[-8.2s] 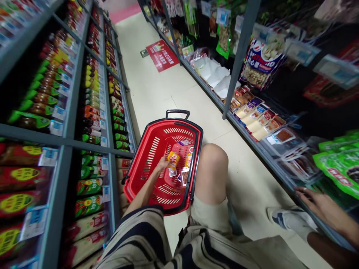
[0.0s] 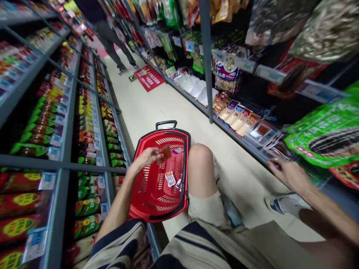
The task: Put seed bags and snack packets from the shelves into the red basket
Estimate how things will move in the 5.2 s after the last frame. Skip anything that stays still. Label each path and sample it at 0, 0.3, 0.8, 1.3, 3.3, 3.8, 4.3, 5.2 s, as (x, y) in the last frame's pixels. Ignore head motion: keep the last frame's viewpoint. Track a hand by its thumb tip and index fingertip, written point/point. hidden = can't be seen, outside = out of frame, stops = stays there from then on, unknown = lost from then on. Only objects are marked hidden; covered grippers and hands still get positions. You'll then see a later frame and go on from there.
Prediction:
yellow spicy strip packet with white back: (164, 154) (239, 118) (306, 119) (294, 127) hidden hidden hidden hidden
clear-edged spicy strip packet: hidden hidden hidden hidden hidden hidden (163, 161) (308, 135)
left hand: (164, 155)/(162, 157) (220, 118)/(226, 120) (301, 123)/(289, 122) (304, 118)/(289, 122) (170, 152)/(169, 156) unknown
right hand: (269, 164)/(268, 163) (261, 144)/(265, 126) (319, 123)/(306, 126) (308, 126)/(303, 129) (272, 163)/(271, 158) (290, 204)/(295, 204) (269, 179)/(267, 174) unknown

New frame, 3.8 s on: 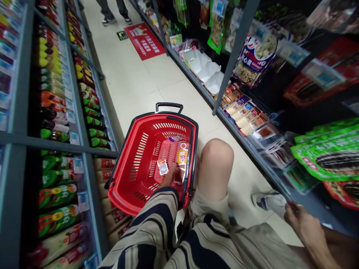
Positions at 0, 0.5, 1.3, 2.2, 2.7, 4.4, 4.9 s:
clear-edged spicy strip packet: hidden (165, 152) (340, 150) (327, 147) (303, 145) hidden hidden
white-edged spicy strip packet: hidden (179, 172) (179, 172) (179, 172) (179, 172) (179, 172) (165, 162)
right hand: (285, 208)/(288, 207) (282, 187)/(276, 180) unknown

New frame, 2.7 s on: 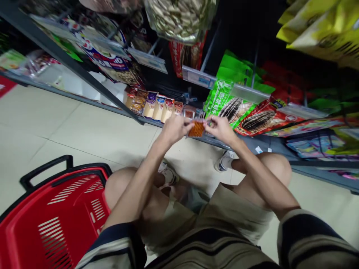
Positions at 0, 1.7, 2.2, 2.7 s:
white-edged spicy strip packet: (129, 225) (129, 225) (99, 237) (192, 129)
left hand: (193, 124)/(191, 127) (80, 212)/(83, 230) (102, 230)/(95, 240) unknown
right hand: (202, 126)/(203, 125) (213, 161)/(213, 158) (211, 168)/(212, 164) (192, 118)/(193, 121)

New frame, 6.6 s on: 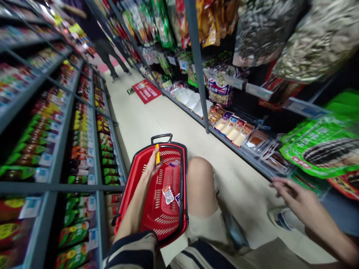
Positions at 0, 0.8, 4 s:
yellow spicy strip packet with white back: (158, 155) (312, 145) hidden
purple and white snack packet: (178, 200) hidden (154, 170)
left hand: (164, 144)/(160, 153) (308, 139)/(292, 138) (161, 161)/(160, 164)
right hand: (275, 187)/(271, 181) (331, 140)/(317, 141) (276, 220)/(276, 216)

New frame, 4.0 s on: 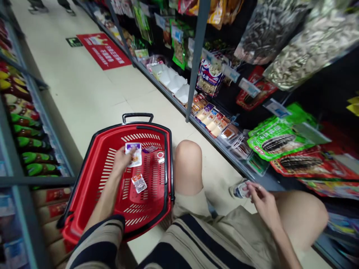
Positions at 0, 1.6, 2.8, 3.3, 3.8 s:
purple and white snack packet: (134, 154) (207, 107) hidden hidden hidden
orange and white snack packet: (139, 183) hidden hidden hidden (257, 64)
left hand: (141, 143)/(136, 148) (198, 112)/(199, 112) unknown
right hand: (250, 190)/(247, 188) (208, 106)/(207, 108) unknown

